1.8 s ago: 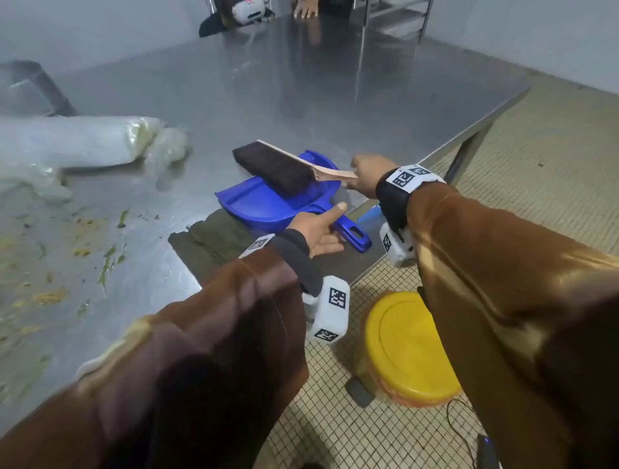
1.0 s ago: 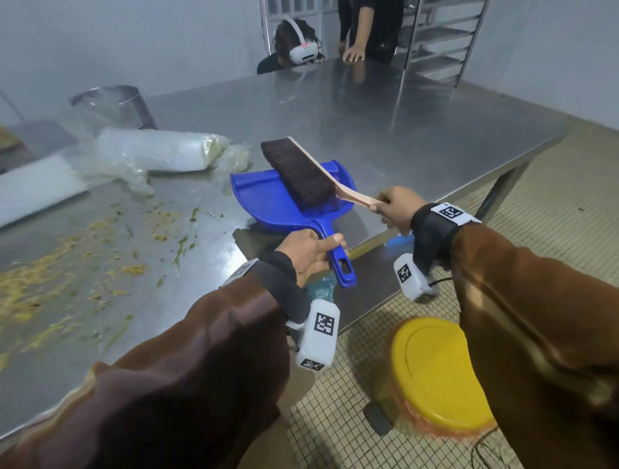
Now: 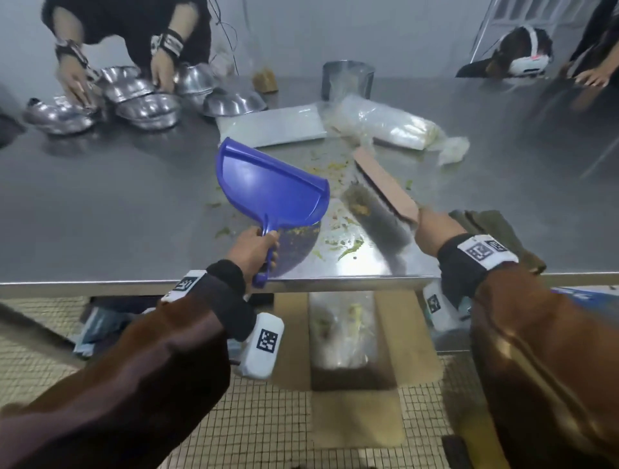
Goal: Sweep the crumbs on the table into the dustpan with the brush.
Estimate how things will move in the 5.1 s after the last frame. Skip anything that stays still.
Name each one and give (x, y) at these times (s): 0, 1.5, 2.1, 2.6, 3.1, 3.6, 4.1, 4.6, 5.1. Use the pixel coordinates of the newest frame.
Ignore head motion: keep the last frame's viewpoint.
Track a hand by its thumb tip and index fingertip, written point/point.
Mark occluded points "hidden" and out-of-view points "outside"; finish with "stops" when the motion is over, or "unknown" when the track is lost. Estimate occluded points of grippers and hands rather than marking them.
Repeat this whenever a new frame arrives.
blue plastic dustpan: (271, 189) (222, 165) (242, 159) (239, 148) (241, 144) (237, 144) (242, 145) (235, 145) (230, 144)
pink hand brush with black bristles: (389, 193) (360, 197) (408, 176) (358, 147) (356, 154) (364, 154) (363, 158) (364, 153) (337, 159)
yellow-orange food crumbs: (334, 208) (334, 208) (334, 208) (334, 208) (334, 208) (334, 208) (334, 208) (334, 208) (296, 178)
left hand: (275, 233)/(276, 238) (228, 190)/(233, 199) (247, 183)/(252, 189) (248, 170)/(251, 175) (249, 166)/(253, 171) (247, 166)/(252, 170) (250, 166)/(256, 171) (243, 168)/(248, 174) (238, 166)/(244, 172)
right hand: (421, 225)/(422, 213) (382, 237)/(385, 227) (424, 208)/(427, 207) (385, 179)/(385, 174) (378, 186)/(380, 179) (390, 185)/(392, 176) (388, 185)/(389, 181) (388, 182)/(389, 176) (368, 187)/(364, 181)

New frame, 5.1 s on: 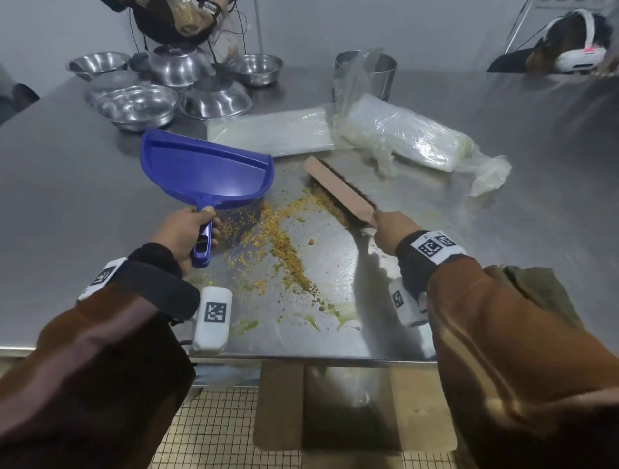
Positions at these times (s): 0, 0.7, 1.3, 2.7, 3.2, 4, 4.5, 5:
blue plastic dustpan: (206, 172) (153, 183) (163, 183) (78, 231) (77, 216) (53, 216) (88, 218) (154, 252)
pink hand brush with black bristles: (343, 192) (308, 185) (365, 210) (277, 280) (318, 229) (284, 192) (281, 233) (317, 246)
yellow-orange food crumbs: (280, 242) (280, 240) (288, 250) (240, 260) (245, 255) (245, 255) (250, 271) (256, 282)
left hand: (211, 207)/(218, 217) (161, 221)/(168, 231) (171, 221)/(179, 235) (94, 271)/(98, 286) (92, 255)/(97, 270) (73, 257)/(83, 267) (108, 256)/(120, 266) (155, 295)/(172, 304)
right hand: (381, 232)/(376, 220) (349, 211)/(342, 201) (421, 249)/(407, 223) (300, 364)/(309, 330) (344, 294)/(348, 277) (330, 217)/(322, 208) (353, 243)/(323, 224) (361, 286)/(355, 271)

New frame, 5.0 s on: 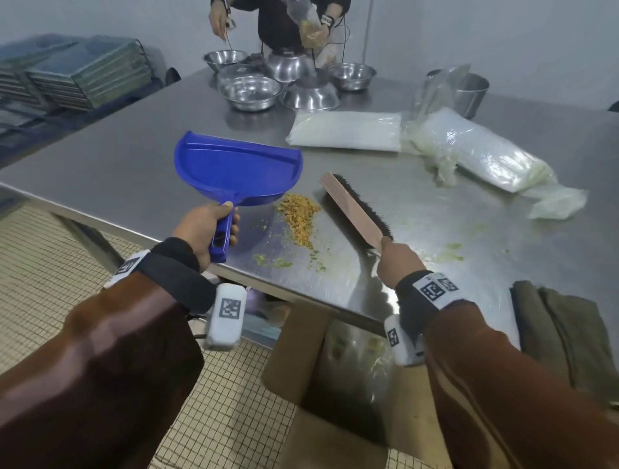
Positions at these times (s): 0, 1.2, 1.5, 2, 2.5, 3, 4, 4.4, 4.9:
blue plastic dustpan: (238, 170) (144, 291) (149, 347) (235, 362) (258, 326) (258, 323) (254, 339) (240, 320) (229, 297)
pink hand brush with black bristles: (356, 213) (326, 248) (340, 230) (361, 208) (337, 218) (322, 253) (291, 315) (324, 213) (303, 173)
yellow-orange food crumbs: (299, 217) (290, 221) (297, 218) (297, 218) (297, 222) (286, 246) (254, 316) (236, 305) (230, 291)
left hand: (230, 202)/(239, 210) (105, 349)/(119, 358) (87, 423)/(97, 437) (179, 412)/(185, 433) (219, 371)/(226, 385) (229, 359)/(236, 370) (230, 364)/(237, 380) (208, 349)/(215, 363) (198, 324)/(204, 339)
right hand: (385, 255)/(384, 245) (350, 308)/(350, 295) (367, 282)/(364, 270) (389, 247)/(390, 234) (382, 248)/(376, 240) (378, 283)/(364, 261) (360, 358)/(336, 323) (371, 252)/(365, 239) (334, 205)/(336, 195)

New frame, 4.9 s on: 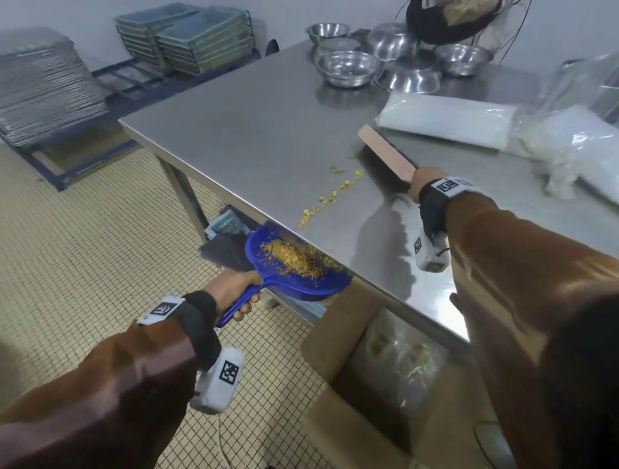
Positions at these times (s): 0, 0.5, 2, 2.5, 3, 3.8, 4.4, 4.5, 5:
blue plastic dustpan: (293, 262) (296, 263) (300, 303) (307, 302) (301, 288) (281, 273) (308, 291) (307, 297) (342, 341)
pink hand brush with black bristles: (389, 156) (336, 197) (337, 312) (368, 317) (339, 257) (322, 271) (328, 279) (328, 290) (378, 366)
yellow-orange food crumbs: (292, 258) (295, 258) (305, 294) (308, 289) (302, 276) (287, 267) (319, 286) (323, 295) (350, 344)
left hand: (261, 279)/(264, 294) (265, 277)/(268, 289) (278, 321)/(282, 332) (278, 326)/(281, 339) (270, 314)/(273, 327) (251, 292)/(252, 302) (277, 308)/(277, 319) (278, 310)/(278, 322) (302, 350)/(299, 361)
right hand: (415, 195)/(419, 186) (383, 226)/(378, 211) (419, 371)/(394, 322) (438, 372)/(417, 324) (406, 314)/(390, 279) (386, 302)/(370, 273) (391, 333)/(376, 297) (397, 347)/(379, 311) (430, 459)/(425, 419)

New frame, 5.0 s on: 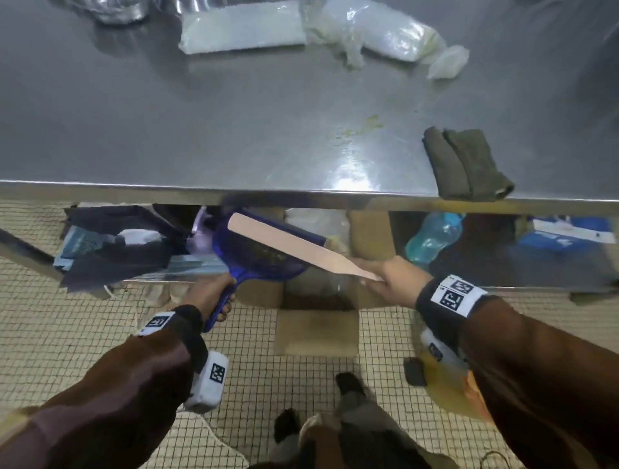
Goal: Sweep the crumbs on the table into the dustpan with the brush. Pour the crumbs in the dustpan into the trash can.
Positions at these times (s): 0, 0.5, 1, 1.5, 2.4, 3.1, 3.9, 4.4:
blue plastic dustpan: (261, 251) (386, 271) (525, 297) (583, 304) (618, 289) (561, 280) (557, 329) (563, 336)
pink hand brush with black bristles: (297, 248) (430, 283) (578, 326) outside outside (609, 330) (576, 364) (590, 378)
yellow-orange food crumbs: (272, 256) (375, 267) (494, 290) (553, 304) (588, 297) (532, 286) (529, 335) (527, 363)
left hand: (233, 281)/(235, 289) (348, 286)/(349, 294) (474, 298)/(474, 304) (525, 295)/(525, 298) (551, 281)/(550, 284) (510, 274)/(510, 275) (522, 334)/(521, 332) (527, 336)/(521, 330)
right hand: (359, 278)/(345, 259) (483, 355)/(472, 322) (605, 405)/(602, 377) outside outside (591, 388)/(592, 383) (556, 413)/(555, 407) (571, 426)/(569, 419)

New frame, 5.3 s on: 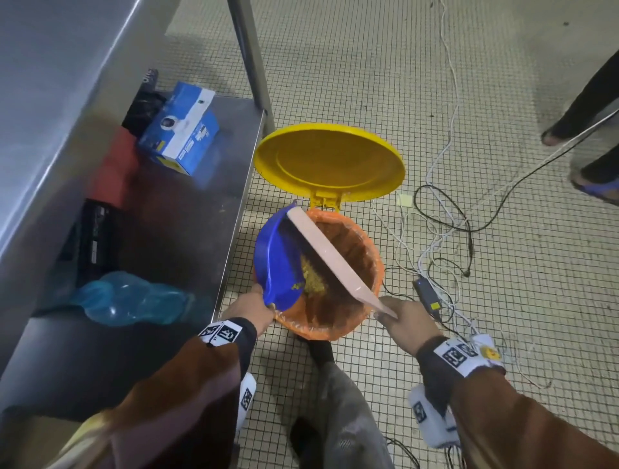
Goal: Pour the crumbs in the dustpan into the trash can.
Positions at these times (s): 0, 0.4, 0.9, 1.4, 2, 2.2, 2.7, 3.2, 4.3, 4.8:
blue plastic dustpan: (280, 259) (282, 254) (280, 256) (272, 264) (264, 267) (261, 282) (247, 283) (211, 278) outside outside
pink hand brush with black bristles: (332, 257) (333, 294) (326, 314) (329, 312) (352, 282) (285, 262) (337, 275) (297, 236) outside outside
left hand: (269, 302)/(263, 294) (269, 307)/(263, 298) (265, 307)/(259, 301) (258, 314)/(254, 306) (250, 317)/(245, 317) (259, 324)/(255, 324) (239, 335)/(234, 325) (212, 354)/(207, 345) outside outside
right hand: (377, 310)/(370, 303) (378, 342)/(375, 341) (387, 336)/(380, 329) (390, 335)/(387, 330) (357, 318)/(356, 326) (313, 312)/(312, 330) (371, 317)/(373, 322) (363, 307)/(362, 295) outside outside

